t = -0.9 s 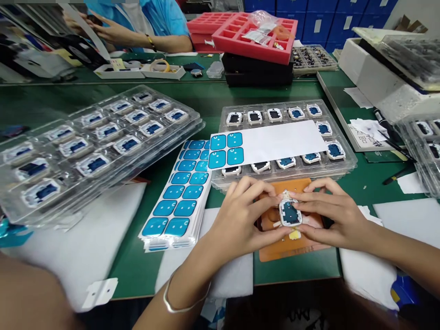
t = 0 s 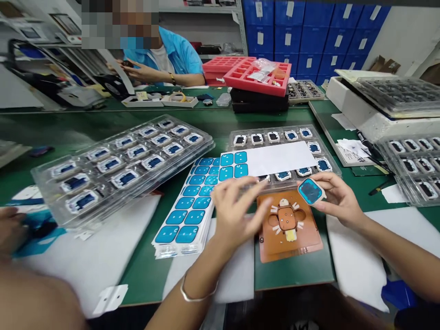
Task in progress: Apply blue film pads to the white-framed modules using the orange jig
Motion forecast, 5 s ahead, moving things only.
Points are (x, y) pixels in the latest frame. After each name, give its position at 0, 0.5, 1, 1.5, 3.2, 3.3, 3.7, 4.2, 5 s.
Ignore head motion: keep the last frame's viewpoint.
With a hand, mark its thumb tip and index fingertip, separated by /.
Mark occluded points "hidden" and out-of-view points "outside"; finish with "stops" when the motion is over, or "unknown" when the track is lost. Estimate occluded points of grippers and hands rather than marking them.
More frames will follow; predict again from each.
white backing sheet for blue pads: (268, 160) (268, 165) (279, 180) (291, 223) (245, 155) (247, 155) (257, 156) stops
white-framed module: (311, 192) (297, 131) (287, 139) (271, 154) hidden hidden hidden hidden hidden
blue film pad: (241, 158) (240, 153) (256, 160) (272, 185) (310, 166) (308, 172) (287, 210) (288, 219) (287, 219)
blue film pad: (241, 171) (236, 170) (246, 184) (255, 210) (219, 170) (221, 170) (234, 171) stops
blue film pad: (226, 173) (220, 168) (227, 177) (246, 195) (205, 175) hidden hidden hidden (220, 172)
blue film pad: (227, 159) (224, 149) (237, 152) (260, 175) (197, 155) (201, 156) (217, 160) stops
left hand: (266, 200)/(268, 180) (226, 172)/(222, 163) (229, 179)/(222, 163) (249, 193)/(247, 189) (200, 170)/(191, 166) unknown
right hand: (312, 206)/(311, 181) (293, 140)/(294, 124) (293, 139)/(285, 136) (268, 202)/(258, 173) (306, 172)/(316, 158) (303, 179)/(313, 166) (290, 209)/(289, 206) (291, 213)/(284, 216) (286, 211)/(285, 206)

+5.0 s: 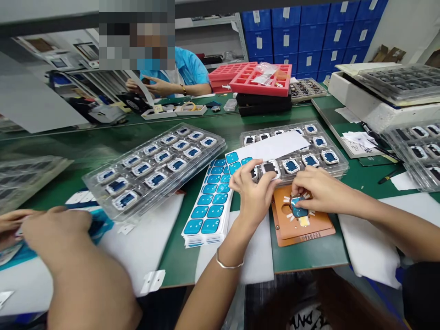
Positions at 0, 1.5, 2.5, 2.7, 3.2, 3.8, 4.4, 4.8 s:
white-framed module: (269, 170) (306, 191) (299, 204) (299, 204) (300, 204) (272, 169) hidden hidden
blue film pad: (251, 162) (251, 162) (251, 162) (251, 162) (251, 162) (246, 162) (261, 165) (263, 169)
blue film pad: (234, 168) (234, 168) (234, 168) (234, 168) (234, 168) (233, 165) (246, 167) (253, 173)
blue film pad: (232, 158) (232, 158) (232, 158) (232, 158) (232, 158) (229, 155) (239, 148) (238, 157)
left hand: (278, 179)/(276, 178) (307, 230)/(303, 216) (302, 218)/(293, 195) (302, 218)/(294, 195) (303, 218)/(299, 196) (238, 163)/(232, 166) (252, 170)/(246, 171) (263, 177)/(255, 169)
right hand: (297, 200)/(296, 195) (313, 201)/(306, 189) (307, 213)/(300, 202) (307, 213)/(299, 203) (306, 213)/(298, 202) (277, 168)/(274, 168) (272, 172)/(268, 168) (274, 174)/(264, 166)

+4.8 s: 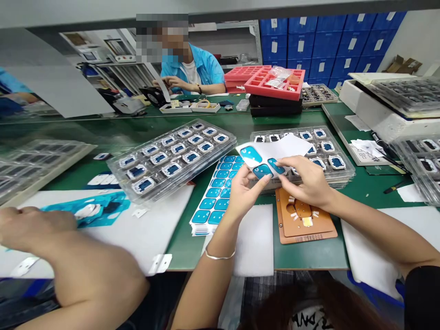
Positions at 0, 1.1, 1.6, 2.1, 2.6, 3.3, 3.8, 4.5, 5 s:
white-framed module: hidden (257, 170) (287, 184) (306, 205) (315, 200) (305, 205) (304, 205) (304, 206) (316, 207)
blue film pad: (276, 166) (308, 202) (302, 210) (302, 211) (302, 212) (304, 207) (304, 207) (304, 207) (315, 207)
blue film pad: (262, 171) (245, 162) stops
left hand: (272, 176)/(264, 167) (268, 176)/(260, 179) (290, 197)/(288, 194) (304, 220)/(307, 215) (306, 229)/(305, 217) (306, 221)/(300, 197) (307, 222)/(301, 195) (308, 218)/(301, 197) (310, 221)/(316, 193)
right hand: (283, 173)/(274, 165) (309, 196)/(308, 194) (303, 200)/(303, 205) (309, 199)/(307, 197) (316, 213)/(314, 199) (311, 214)/(301, 204) (311, 214)/(302, 205) (311, 216)/(306, 205) (322, 224)/(317, 195)

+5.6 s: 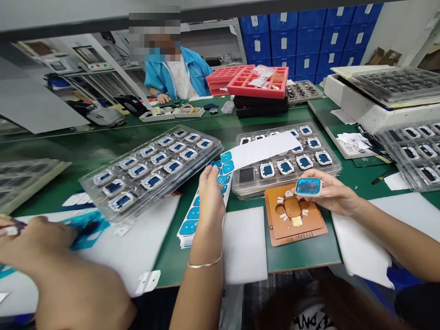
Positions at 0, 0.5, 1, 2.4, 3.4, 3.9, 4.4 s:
white backing sheet for blue pads: (260, 150) (261, 149) (260, 146) (282, 169) (282, 169) (280, 171) (270, 171)
white-framed module: (309, 187) (253, 178) (243, 175) hidden hidden hidden hidden
blue film pad: (228, 167) (229, 161) (230, 161) (291, 203) (290, 206) (293, 210) (293, 210)
blue film pad: (226, 157) (224, 147) (224, 146) (242, 171) (242, 171) (240, 171) (232, 174)
left hand: (218, 167)/(215, 165) (229, 163)/(224, 163) (229, 164)/(229, 160) (276, 203)/(277, 205) (286, 217)/(286, 215) (297, 230)/(297, 214) (298, 237)/(297, 217)
right hand: (318, 195)/(303, 180) (258, 189)/(245, 177) (239, 174)/(235, 163) (294, 202)/(286, 201) (293, 205)/(285, 199) (296, 166)/(293, 169) (259, 160)/(255, 158)

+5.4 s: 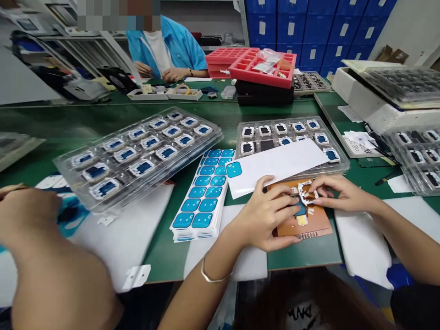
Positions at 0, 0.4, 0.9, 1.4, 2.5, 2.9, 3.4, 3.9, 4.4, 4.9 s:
white backing sheet for blue pads: (276, 167) (276, 167) (276, 167) (276, 167) (276, 167) (276, 167) (276, 167) (276, 167) (282, 166) (289, 176)
white-framed module: (307, 192) (308, 192) (300, 203) (299, 203) (311, 209) (310, 215) (320, 199) (320, 190) (268, 134) hidden
blue film pad: (300, 209) (301, 209) (300, 204) (298, 204) (311, 209) (310, 215) (320, 199) (320, 190) hidden hidden
blue film pad: (234, 170) (234, 170) (234, 170) (234, 170) (234, 170) (234, 170) (234, 170) (234, 170) (237, 161) (244, 160)
left hand: (302, 241)/(304, 215) (304, 241)/(304, 212) (306, 222)/(295, 195) (302, 219)/(296, 191) (300, 211)/(303, 199) (296, 214)/(297, 215) (299, 212)/(312, 211) (298, 213)/(313, 202) (242, 165)/(229, 160) (256, 170)/(254, 169)
right hand: (315, 201)/(310, 193) (315, 202)/(313, 192) (306, 214)/(303, 203) (305, 213)/(302, 204) (316, 235)/(304, 193) (313, 239)/(303, 202) (335, 216)/(309, 187) (330, 202)/(311, 179) (267, 142)/(264, 129) (257, 176)/(246, 160)

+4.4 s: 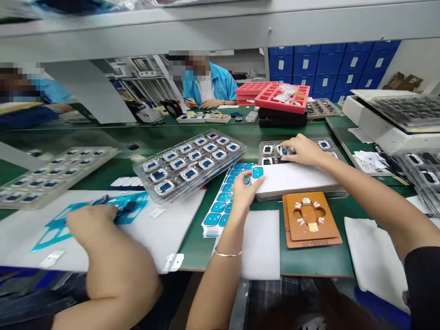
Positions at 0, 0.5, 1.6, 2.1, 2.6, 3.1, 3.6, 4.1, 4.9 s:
white backing sheet for blue pads: (294, 179) (300, 186) (236, 298) hidden hidden hidden hidden hidden hidden
white-framed module: (267, 161) (267, 161) (267, 161) (267, 161) (267, 161) (269, 162) (289, 179) (317, 202) (317, 202)
blue film pad: (258, 172) (268, 169) (317, 197) (311, 207) (310, 213) (308, 213) (308, 213) (308, 213) (309, 217)
left hand: (261, 176)/(250, 172) (274, 179)/(272, 179) (207, 319)/(202, 318) unknown
right hand: (283, 158)/(280, 147) (275, 183)/(268, 170) (315, 199)/(312, 193) (312, 206)/(309, 202) (309, 209)/(308, 208) (319, 207)/(318, 208) (322, 202)/(321, 200) (323, 199)/(326, 196) (320, 214)/(318, 203)

